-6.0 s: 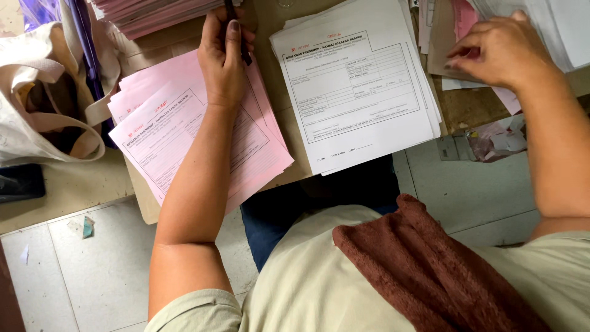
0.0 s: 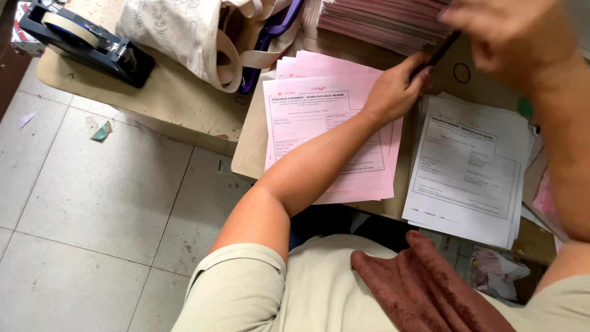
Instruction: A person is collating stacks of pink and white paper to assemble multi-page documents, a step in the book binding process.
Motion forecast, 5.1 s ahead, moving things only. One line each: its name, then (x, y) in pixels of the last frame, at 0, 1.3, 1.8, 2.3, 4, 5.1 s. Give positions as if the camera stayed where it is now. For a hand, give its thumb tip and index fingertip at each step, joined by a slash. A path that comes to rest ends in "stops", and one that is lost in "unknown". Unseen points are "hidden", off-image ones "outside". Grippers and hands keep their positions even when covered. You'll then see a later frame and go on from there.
small round green fingertip moistener: (525, 109) (525, 109) (525, 109) (525, 109) hidden (447, 85)
left hand: (428, 70)/(432, 62) (425, 57)/(438, 60) (424, 62)/(436, 63) (431, 73)/(428, 82) (453, 97)/(463, 82) (432, 91)/(445, 84)

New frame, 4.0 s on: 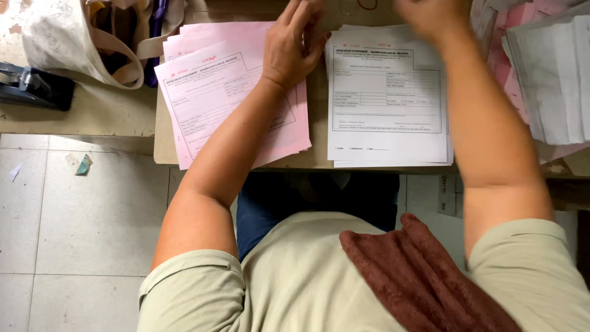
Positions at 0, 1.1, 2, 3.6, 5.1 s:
small round green fingertip moistener: hidden (318, 25) outside (435, 36) (435, 36)
left hand: (323, 34)/(319, 16) (312, 35)/(315, 23) (313, 23)/(314, 3) (302, 44)/(294, 31) (294, 98)/(261, 45)

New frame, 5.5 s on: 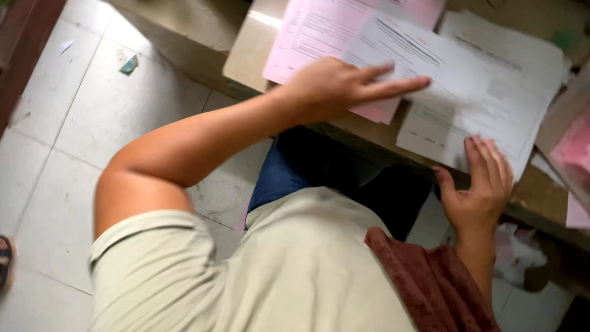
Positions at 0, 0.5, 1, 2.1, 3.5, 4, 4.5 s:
white printed form sheet: (419, 69) (345, 41) hidden hidden hidden hidden hidden
collated bunch of pink and white forms: hidden hidden (366, 24) (360, 37) (353, 41) (399, 70) (362, 46)
left hand: (356, 95)/(411, 89) (330, 92)/(335, 94) (352, 66)/(350, 68) (330, 89)/(327, 89) (329, 88)/(325, 90) (386, 142)/(385, 117) (342, 91)/(338, 96)
right hand: (445, 163)/(471, 144) (479, 157)/(473, 154) (460, 150)/(456, 145) (446, 163)/(467, 149) (477, 153)/(471, 147) (414, 134)/(418, 132) (471, 164)/(465, 155)

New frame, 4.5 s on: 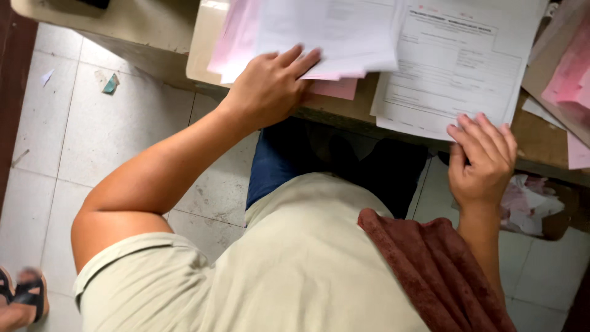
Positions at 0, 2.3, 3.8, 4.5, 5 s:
collated bunch of pink and white forms: (318, 32) hidden hidden (356, 50) (317, 57)
right hand: (455, 137)/(448, 129) (417, 120)/(436, 101) (420, 126)/(412, 117) (413, 130)/(441, 105) (443, 131)/(437, 134)

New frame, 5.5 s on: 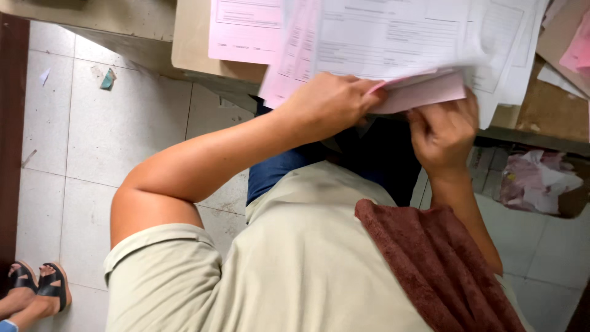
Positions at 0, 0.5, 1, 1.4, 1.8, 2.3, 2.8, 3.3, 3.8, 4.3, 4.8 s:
collated bunch of pink and white forms: (378, 46) (308, 14) (331, 10) outside (282, 9) (374, 32) (297, 22) (266, 13) (296, 14) (318, 8) (269, 19)
left hand: (368, 114)/(381, 81) (292, 63)/(310, 48) (317, 59)/(344, 48) (303, 52)/(372, 22) (278, 68)/(274, 79) (360, 110)/(363, 79) (287, 65)/(289, 60) (288, 61)/(292, 44) (304, 43)/(318, 30) (300, 36)/(342, 18) (283, 65)/(281, 58)
right hand: (411, 107)/(408, 106) (449, 107)/(446, 112) (408, 112)/(404, 109) (427, 116)/(441, 101) (446, 117)/(449, 114) (391, 105)/(396, 100) (452, 111)/(453, 117) (461, 103)/(455, 101) (397, 98)/(393, 96) (424, 113)/(430, 107) (455, 112)/(457, 115)

